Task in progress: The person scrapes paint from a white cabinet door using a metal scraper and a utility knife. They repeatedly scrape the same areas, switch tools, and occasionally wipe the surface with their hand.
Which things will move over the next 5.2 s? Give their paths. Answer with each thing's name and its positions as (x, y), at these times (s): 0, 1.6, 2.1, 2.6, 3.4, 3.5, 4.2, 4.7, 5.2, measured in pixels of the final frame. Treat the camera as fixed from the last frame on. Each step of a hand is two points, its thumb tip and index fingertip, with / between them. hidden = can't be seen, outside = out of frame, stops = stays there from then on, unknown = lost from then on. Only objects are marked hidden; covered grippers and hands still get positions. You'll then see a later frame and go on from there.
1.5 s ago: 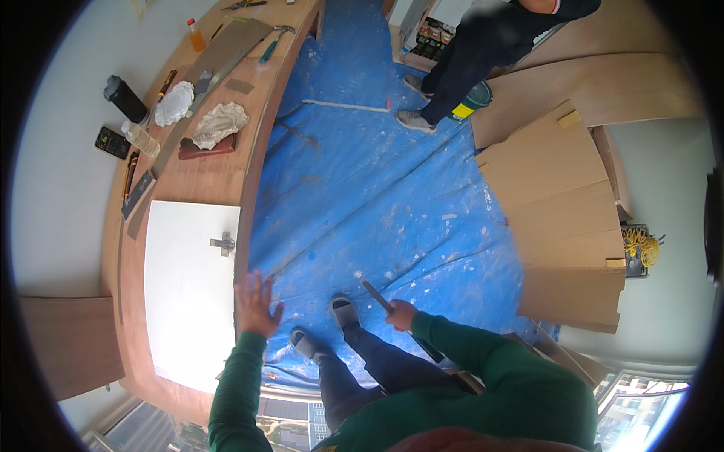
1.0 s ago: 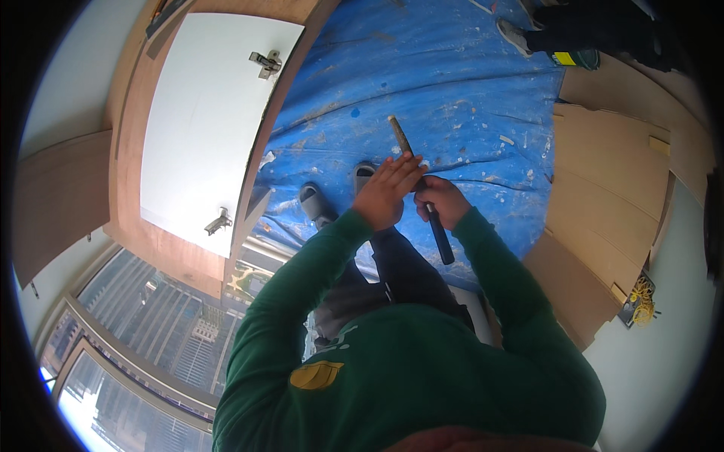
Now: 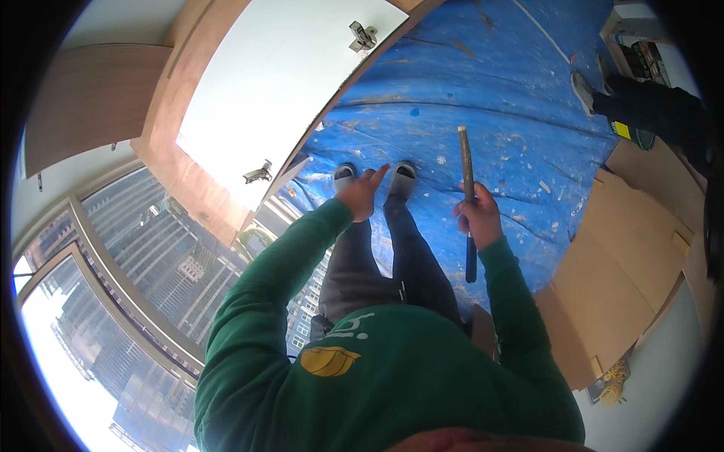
long flat metal scraper with black handle: (469, 203) (371, 130) (373, 126) (371, 123) (376, 133) (375, 137) (373, 134) (384, 113) (380, 138)
left hand: (384, 201)/(385, 185) outside/(311, 12) outside/(313, 14) outside/(314, 12) (315, 2)/(315, 14) stops
right hand: (462, 199)/(460, 196) (371, 113)/(369, 125) (368, 116)/(372, 128) (364, 109)/(368, 122) (371, 115)/(376, 129) (370, 117)/(376, 131) (369, 113)/(376, 128) (376, 101)/(383, 116) (375, 113)/(381, 128)

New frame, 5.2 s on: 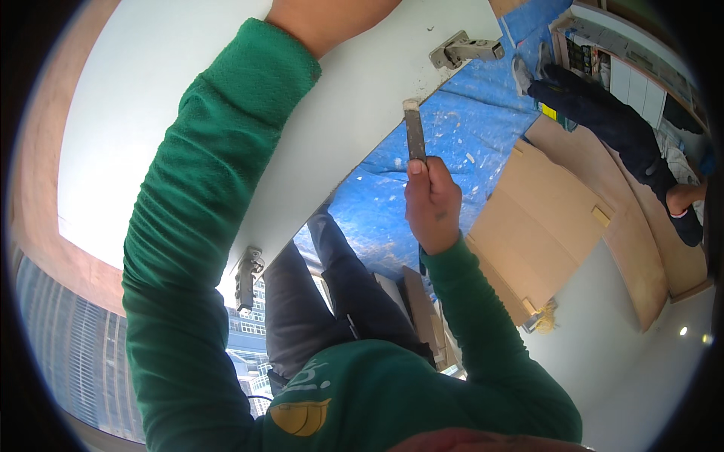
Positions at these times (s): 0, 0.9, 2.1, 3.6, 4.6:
long flat metal scraper with black handle: (420, 186) (419, 156) (381, 238) (426, 264) (418, 266)
left hand: outside outside outside (369, 169)/(391, 118) (376, 214)/(415, 183)
right hand: (413, 149)/(415, 168) (410, 138)/(413, 157) (369, 214)/(370, 220) (420, 246)/(417, 240) (420, 279)/(394, 249)

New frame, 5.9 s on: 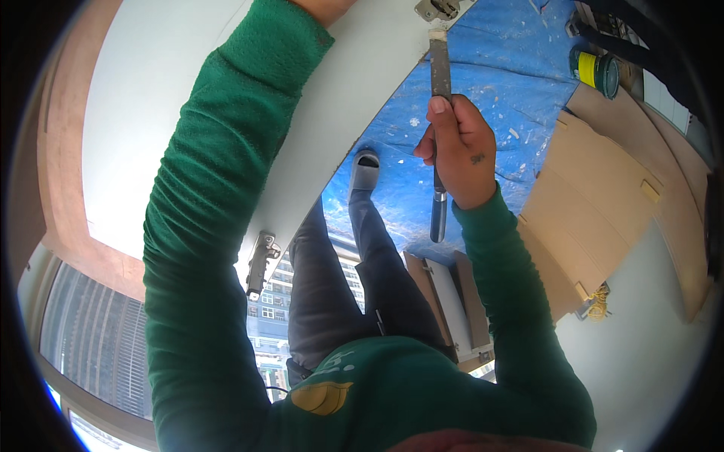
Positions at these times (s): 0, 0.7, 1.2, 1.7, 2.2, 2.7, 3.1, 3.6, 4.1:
long flat metal scraper with black handle: (441, 138) (444, 121) (448, 122) (448, 140) (449, 123) (446, 152) (448, 143) (448, 132) (456, 123)
right hand: (433, 99)/(432, 123) (433, 71)/(436, 99) (432, 73)/(443, 102) (431, 88)/(443, 121) (433, 75)/(442, 108) (426, 102)/(437, 132) (428, 98)/(440, 127) (429, 89)/(443, 117) (436, 84)/(444, 111)

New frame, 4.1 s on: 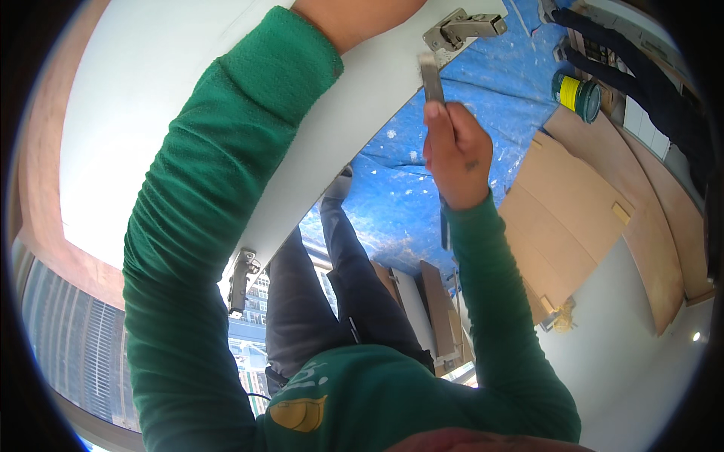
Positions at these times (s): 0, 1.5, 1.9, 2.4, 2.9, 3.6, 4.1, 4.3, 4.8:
long flat metal scraper with black handle: (439, 151) (431, 176) (434, 150) (427, 173) (428, 156) (422, 158) (442, 178) (447, 159) (433, 160)
right hand: (425, 111)/(429, 138) (416, 122)/(428, 151) (419, 109)/(429, 137) (412, 126)/(425, 155) (413, 113)/(422, 142) (406, 120)/(413, 147) (450, 132)/(432, 152) (458, 110)/(440, 129) (428, 109)/(423, 128)

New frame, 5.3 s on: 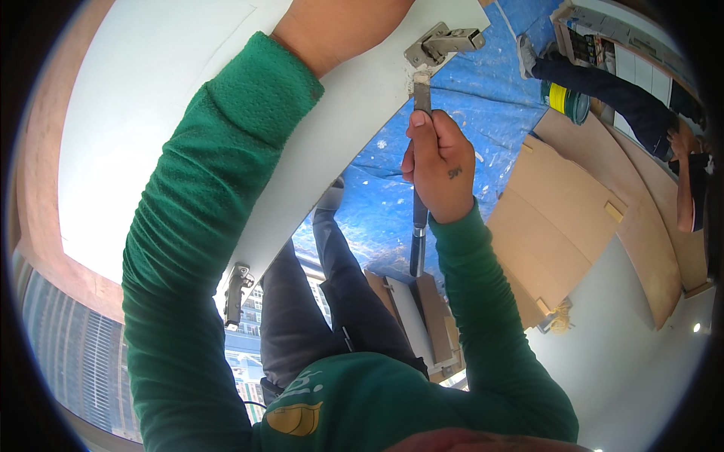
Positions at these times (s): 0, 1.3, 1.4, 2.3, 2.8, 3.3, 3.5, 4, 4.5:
long flat metal scraper with black handle: (421, 173) (419, 189) (422, 167) (426, 156) (420, 175) (419, 181) (425, 159) (423, 170) (414, 188)
right hand: (415, 111)/(410, 138) (407, 128)/(415, 157) (410, 115)/(418, 145) (409, 110)/(419, 139) (407, 116)/(419, 148) (403, 126)/(413, 155) (409, 114)/(420, 144) (409, 118)/(417, 150) (404, 132)/(414, 160)

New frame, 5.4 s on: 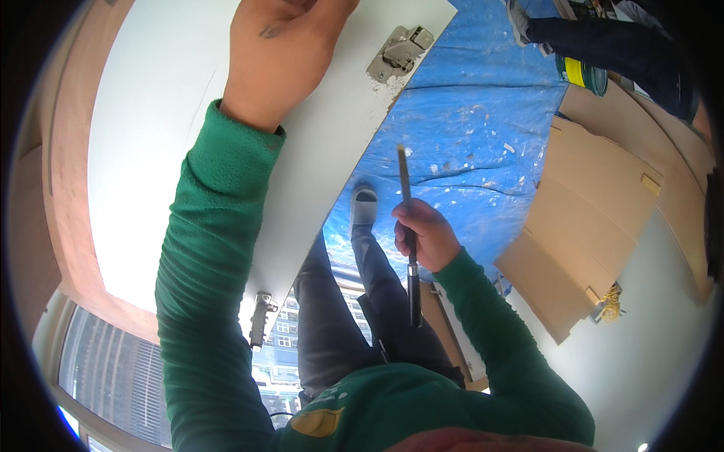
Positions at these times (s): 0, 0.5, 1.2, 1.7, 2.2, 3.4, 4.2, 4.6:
long flat metal scraper with black handle: (411, 235) (400, 245) (514, 15) outside outside stops
left hand: outside outside outside outside outside outside/(360, 17) (630, 274)/(609, 271) (550, 134)/(532, 123)
right hand: (400, 209)/(400, 215) (386, 239)/(388, 234) (508, 28)/(510, 13) outside outside (461, 291)/(442, 303) (543, 198)/(539, 207) (510, 186)/(506, 185)

